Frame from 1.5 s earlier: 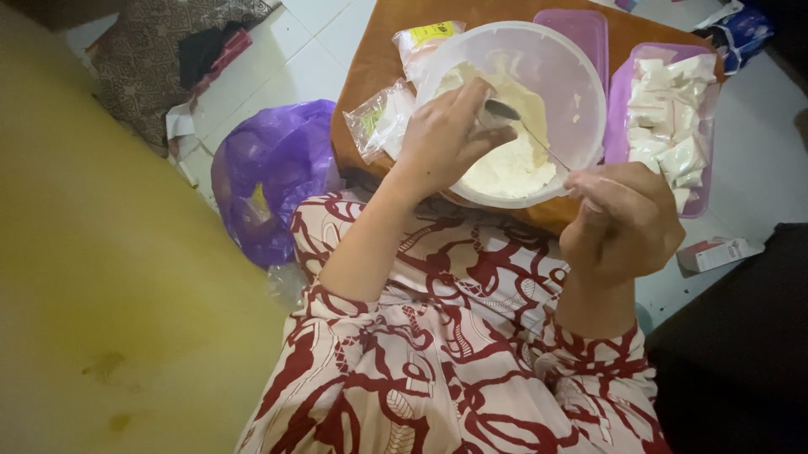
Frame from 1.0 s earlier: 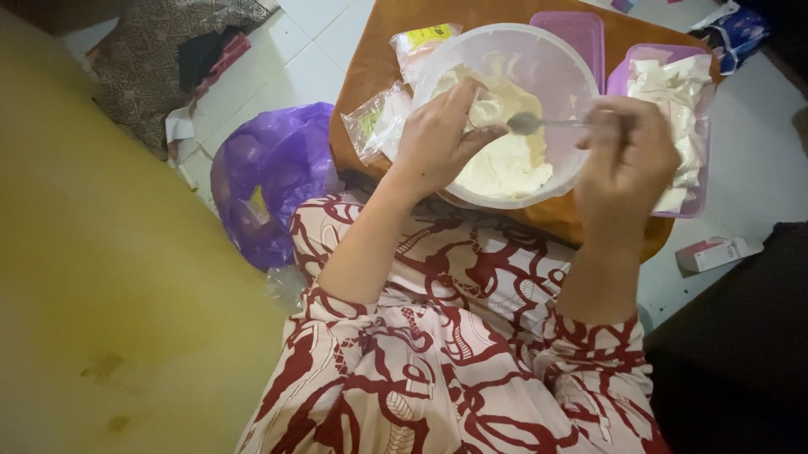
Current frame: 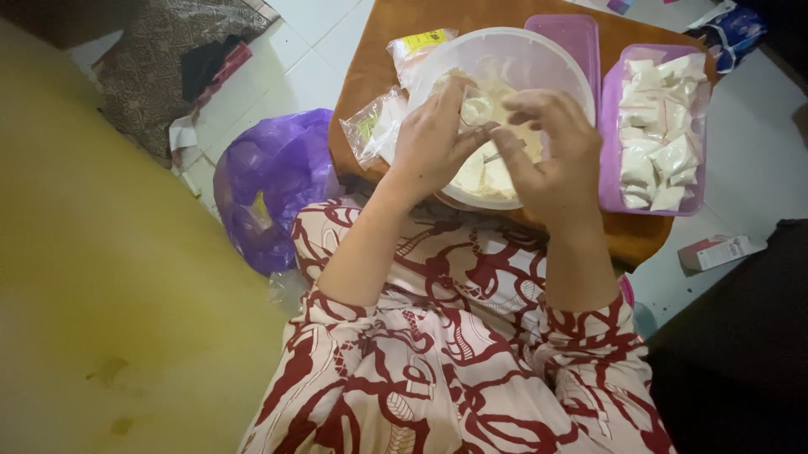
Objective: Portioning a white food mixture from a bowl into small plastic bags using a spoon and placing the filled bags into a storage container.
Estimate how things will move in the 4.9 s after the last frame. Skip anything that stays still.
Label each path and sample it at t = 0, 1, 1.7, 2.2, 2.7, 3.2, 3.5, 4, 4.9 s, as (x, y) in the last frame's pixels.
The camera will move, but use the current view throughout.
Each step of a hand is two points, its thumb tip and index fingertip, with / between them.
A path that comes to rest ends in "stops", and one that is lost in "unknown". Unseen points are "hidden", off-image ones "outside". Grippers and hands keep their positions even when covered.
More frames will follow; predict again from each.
small zip bag with white mixture: (476, 108) (534, 99) (527, 96) (517, 96) (516, 95) (519, 94) (518, 96) (525, 104) (519, 112)
left hand: (492, 128)/(470, 90) (516, 89)/(517, 78) (504, 95)/(508, 86) (495, 89)/(496, 91) (492, 96)/(495, 86) (495, 97)/(497, 88) (495, 97)/(499, 90) (509, 123)/(512, 94) (499, 115)/(493, 84)
right hand: (498, 133)/(505, 106) (551, 90)/(554, 98) (547, 97)/(549, 100) (545, 96)/(539, 108) (540, 103)/(540, 103) (540, 118)/(548, 87) (541, 118)/(551, 87) (531, 121)/(540, 90) (532, 121)/(555, 94)

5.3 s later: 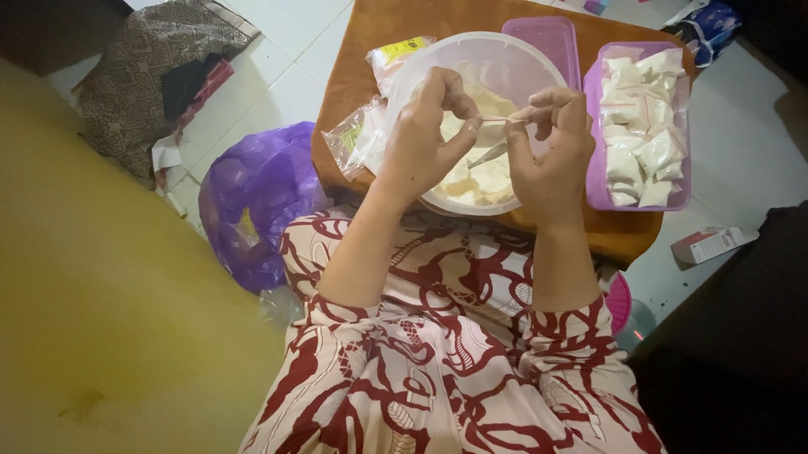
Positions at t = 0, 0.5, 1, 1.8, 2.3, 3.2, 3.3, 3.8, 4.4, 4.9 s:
small zip bag with white mixture: (494, 121) (483, 123) (486, 121) (485, 121) (594, 111) hidden hidden hidden hidden hidden
left hand: (474, 125)/(461, 89) (474, 134)/(461, 103) (470, 132)/(458, 114) (464, 123)/(445, 116) (467, 123)/(454, 110) (457, 111)/(440, 101) (456, 110)/(438, 102) (355, 124)/(342, 109) (368, 173)/(361, 164) (388, 179)/(369, 168)
right hand: (514, 128)/(534, 101) (490, 129)/(506, 79) (493, 132)/(502, 93) (507, 123)/(502, 95) (637, 104)/(640, 97) (613, 125)/(612, 110) (543, 133)/(541, 119) (491, 138)/(490, 144) (485, 143)/(487, 143) (492, 138)/(496, 139)

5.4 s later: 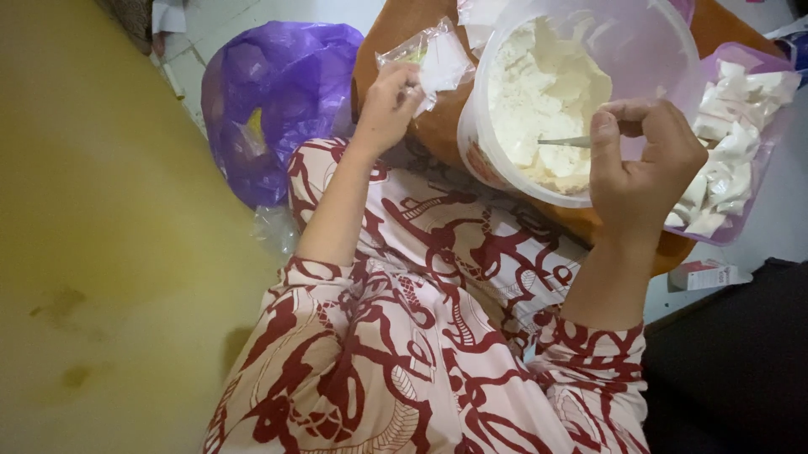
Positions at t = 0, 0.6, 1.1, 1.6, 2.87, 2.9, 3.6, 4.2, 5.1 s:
small clear zip bag: (436, 73) (551, 34) (643, 64) (647, 103) (675, 99) (675, 99) (645, 113) (633, 107) (627, 108)
clear packet of small bags: (424, 61) (426, 79) stops
left hand: (419, 92)/(420, 95) (519, 65)/(531, 10) (624, 109)/(636, 33) (617, 91)/(637, 36) (634, 123)/(646, 103) (627, 123)/(645, 102) (611, 125)/(621, 82) (606, 115)/(661, 44) (609, 132)/(645, 75)
right hand: (604, 115)/(606, 116) (607, 132)/(636, 91) (649, 121)/(652, 113) (685, 121)/(732, 82) (634, 127)/(686, 112) (634, 128)/(686, 113) (659, 132)/(669, 132) (663, 168)/(646, 144) (653, 154)/(623, 123)

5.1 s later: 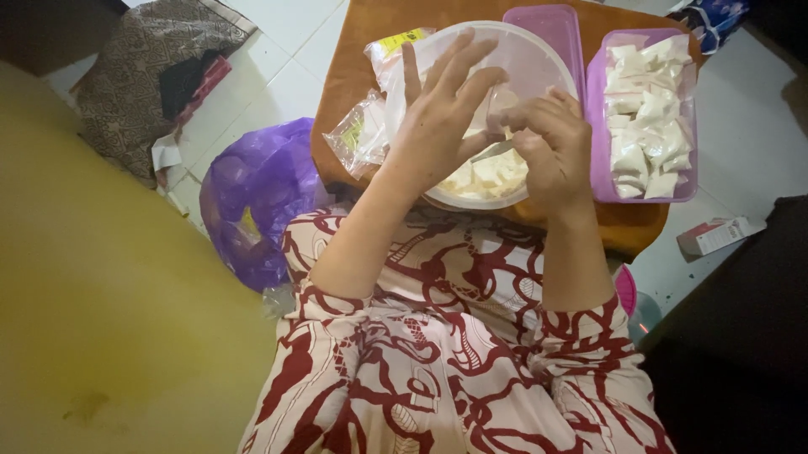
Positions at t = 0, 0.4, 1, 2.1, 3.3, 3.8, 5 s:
metal spoon: (492, 151) (492, 151) (492, 151) (492, 151) (492, 151) (482, 142) (580, 104)
small clear zip bag: (497, 111) (496, 113) (488, 122) (488, 125) (411, 76) (417, 81) (481, 113)
left hand: (502, 133)/(502, 81) (495, 139)/(502, 88) (505, 147)/(511, 80) (499, 147)/(483, 113) (437, 82)/(431, 68) (445, 87)/(431, 67) (494, 141)/(475, 92)
right hand: (524, 142)/(494, 124) (512, 133)/(493, 131) (504, 139)/(494, 125) (487, 173)/(483, 135) (488, 124)/(509, 79) (488, 140)/(484, 130) (672, 79)/(648, 79)

